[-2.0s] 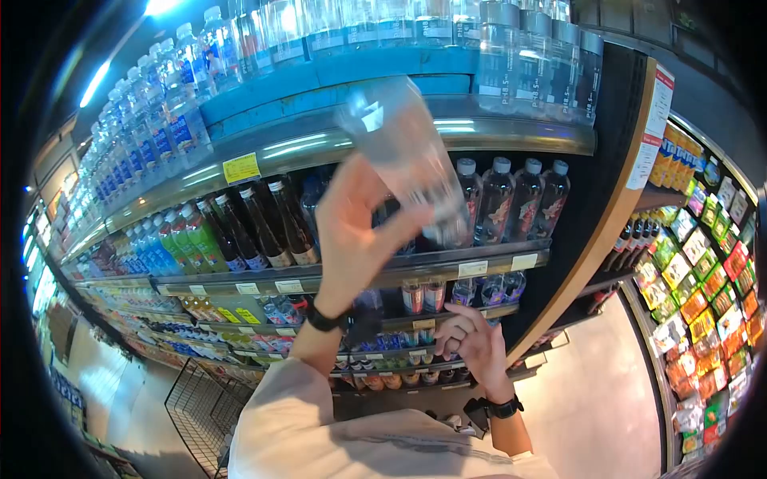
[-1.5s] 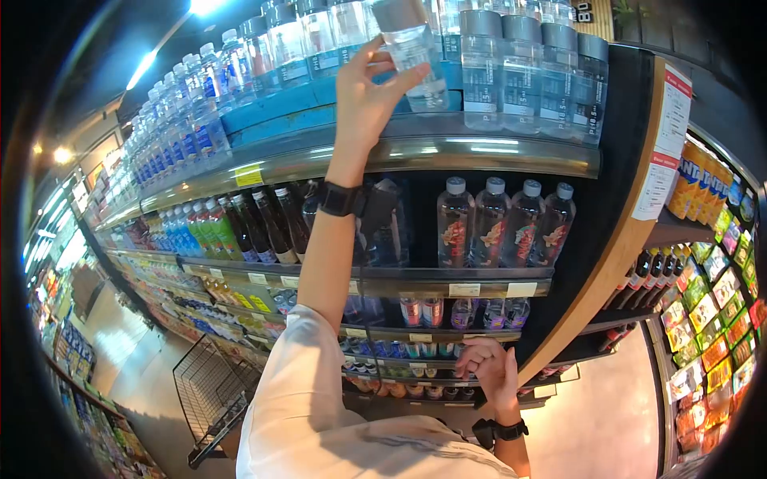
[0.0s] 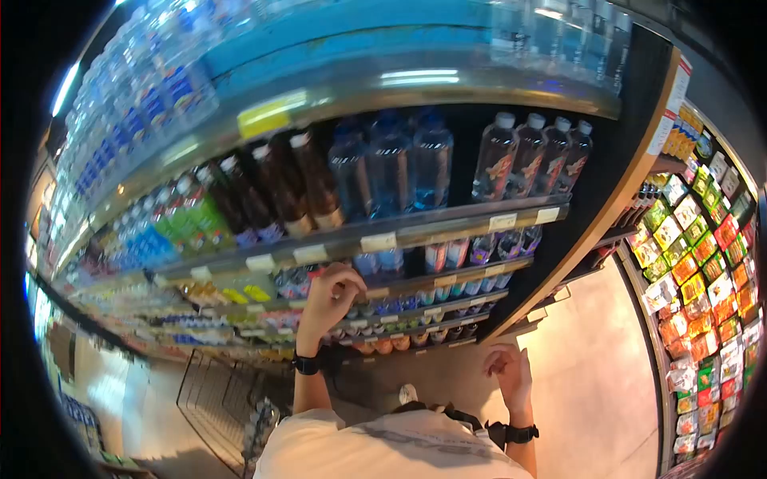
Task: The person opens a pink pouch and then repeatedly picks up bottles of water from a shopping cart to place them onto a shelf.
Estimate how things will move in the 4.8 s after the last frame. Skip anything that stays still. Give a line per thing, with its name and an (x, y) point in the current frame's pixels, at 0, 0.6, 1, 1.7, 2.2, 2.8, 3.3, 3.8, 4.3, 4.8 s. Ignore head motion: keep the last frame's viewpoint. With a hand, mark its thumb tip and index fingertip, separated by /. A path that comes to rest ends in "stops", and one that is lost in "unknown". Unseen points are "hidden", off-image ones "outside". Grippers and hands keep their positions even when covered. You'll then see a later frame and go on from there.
clear water bottle with grey cap: hidden hidden (251, 441) (243, 436) (188, 412) (307, 441) (409, 349) (378, 80) outside (488, 8)
left hand: (353, 284)/(360, 286) (221, 434)/(224, 431) (236, 429)/(237, 432) (243, 430)/(240, 432) (187, 414)/(186, 406) (265, 411)/(275, 412) (423, 374)/(414, 330) (418, 114)/(353, 60) (505, 7)/outside (494, 18)/outside
right hand: (528, 349)/(492, 351) (383, 401)/(367, 410) (268, 421)/(268, 429) (244, 432)/(250, 434) (242, 431)/(244, 411) (339, 455)/(333, 427) (408, 384)/(433, 348) (485, 315)/(483, 300) (531, 278)/(522, 269) (532, 271)/(522, 264)

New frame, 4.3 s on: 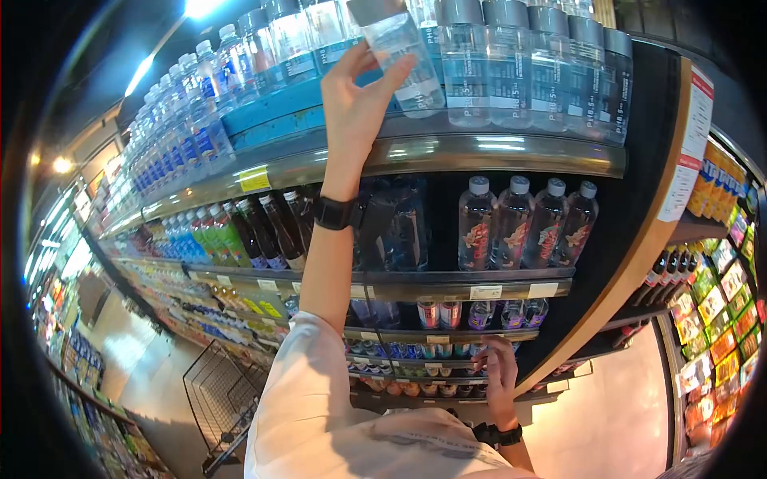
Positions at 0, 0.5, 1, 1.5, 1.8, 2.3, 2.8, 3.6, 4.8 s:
clear water bottle with grey cap: (401, 54) (421, 67) hidden hidden hidden hidden hidden hidden (420, 67)
clear water bottle with grey cap: hidden hidden hidden hidden hidden hidden (204, 406) (211, 398) (228, 242)
left hand: (417, 65)/(379, 38) (427, 78)/(378, 53) (285, 300)/(294, 309) (201, 396)/(207, 400) (220, 410)/(219, 415) (244, 442)/(242, 439) (200, 403)/(201, 408) (188, 387)/(192, 379) (242, 277)/(234, 218)
right hand: (491, 356)/(486, 345) (500, 349)/(492, 339) (409, 369)/(400, 369) (244, 414)/(242, 420) (231, 403)/(230, 409) (252, 378)/(249, 382) (221, 397)/(221, 398) (226, 418)/(237, 397) (353, 375)/(352, 362)

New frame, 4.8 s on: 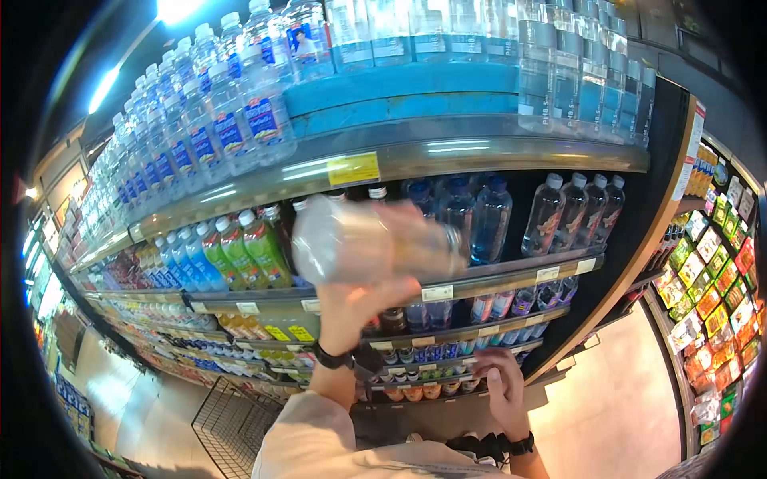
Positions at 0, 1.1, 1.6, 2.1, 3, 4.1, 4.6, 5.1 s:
clear water bottle with grey cap: (381, 243) (500, 73) stops
clear water bottle with grey cap: hidden hidden hidden hidden hidden (243, 425) (421, 373) (449, 294)
left hand: (414, 287)/(375, 212) (528, 89)/(471, 49) (520, 108)/(486, 74) (206, 375)/(215, 376) (288, 452)/(284, 450) (237, 428)/(220, 406) (405, 349)/(385, 326) (448, 331)/(440, 262)
right hand: (491, 370)/(480, 360) (545, 330)/(533, 334) (519, 337)/(511, 340) (388, 396)/(382, 405) (316, 428)/(315, 432) (321, 452)/(321, 410) (461, 422)/(452, 384) (501, 330)/(447, 333)

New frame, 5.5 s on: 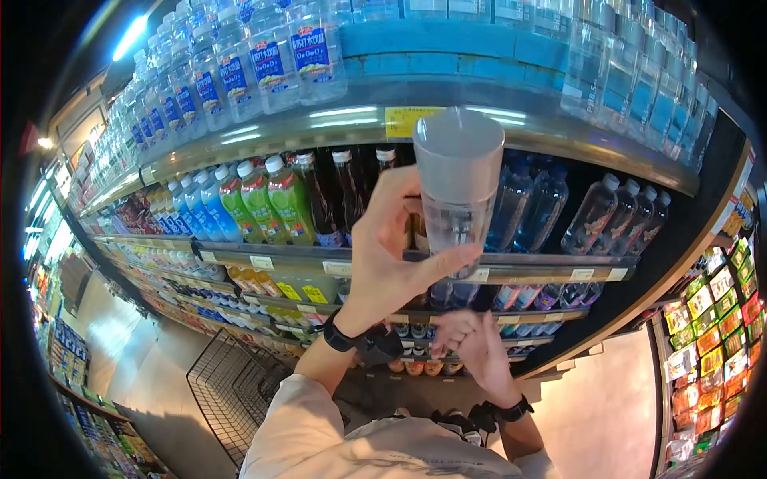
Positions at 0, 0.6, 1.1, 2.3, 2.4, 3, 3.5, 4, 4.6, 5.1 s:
clear water bottle with grey cap: (457, 204) (522, 13) (531, 42) hidden hidden hidden hidden hidden hidden (544, 49)
clear water bottle with grey cap: hidden hidden hidden (271, 414) (271, 414) (291, 411) (231, 377) (296, 397) (520, 290) (533, 78)
left hand: (477, 254)/(447, 175) (567, 43)/outside (569, 63)/(514, 16) (230, 384)/(227, 385) (254, 403)/(248, 399) (291, 411)/(291, 410) (234, 380)/(234, 375) (266, 390)/(266, 375) (538, 315)/(511, 250) (531, 109)/(497, 42)
right hand: (494, 310)/(439, 322) (532, 312)/(500, 327) (542, 312)/(514, 330) (337, 368)/(325, 382) (324, 366)/(313, 378) (328, 363)/(317, 372) (298, 375)/(298, 376) (328, 416)/(318, 377) (529, 358)/(524, 318) (523, 344)/(500, 341)

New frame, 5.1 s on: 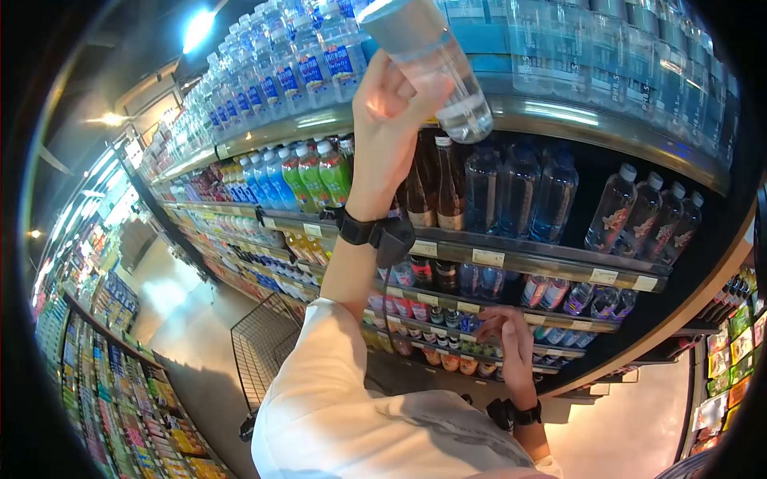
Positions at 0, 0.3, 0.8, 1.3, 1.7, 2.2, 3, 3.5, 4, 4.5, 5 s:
clear water bottle with grey cap: (431, 62) (435, 18) (480, 32) (495, 38) stops
clear water bottle with grey cap: hidden hidden hidden hidden hidden hidden (318, 368) (275, 327) (299, 321) (399, 333) (376, 256)
left hand: (444, 85)/(423, 43) (453, 28)/outside (481, 33)/(454, 8) (484, 26)/(460, 15) (455, 27)/(445, 18) (264, 233)/(274, 238) (320, 368)/(326, 365) (279, 327)/(276, 327) (276, 305)/(284, 299) (391, 303)/(388, 278) (385, 275)/(386, 226)
right hand: (507, 321)/(489, 315) (500, 326)/(482, 320) (518, 335)/(500, 329) (528, 337)/(508, 334) (532, 341)/(510, 344) (437, 340)/(423, 349) (333, 328)/(328, 336) (309, 331)/(304, 337) (336, 356)/(355, 308) (451, 344)/(417, 334) (408, 294)/(401, 280)

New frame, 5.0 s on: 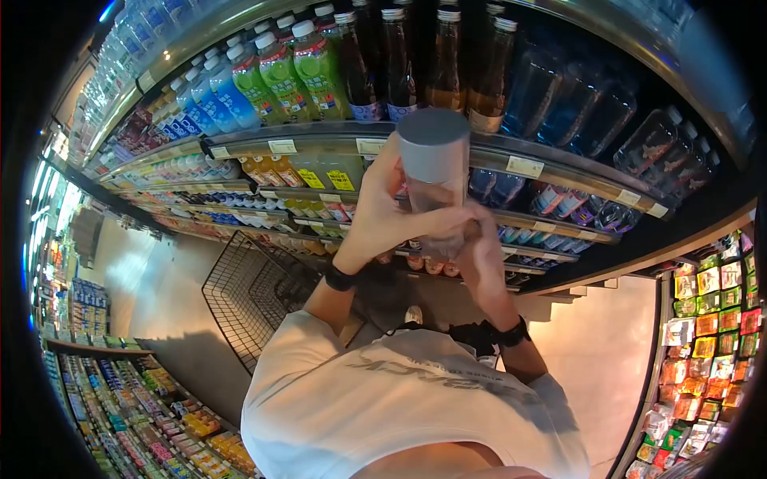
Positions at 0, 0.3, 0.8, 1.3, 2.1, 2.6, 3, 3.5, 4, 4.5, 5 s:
clear water bottle with grey cap: (435, 180) (470, 148) (469, 51) hidden hidden hidden hidden hidden hidden hidden hidden
left hand: (463, 212)/(444, 134) (467, 176)/(438, 86) (530, 137)/(440, 5) unknown
right hand: (473, 228)/(452, 206) (506, 208)/(466, 185) (544, 209)/(502, 186) (544, 235)/(506, 242) (667, 200)/(650, 197) (730, 215)/(721, 207) (744, 199)/(747, 195) unknown

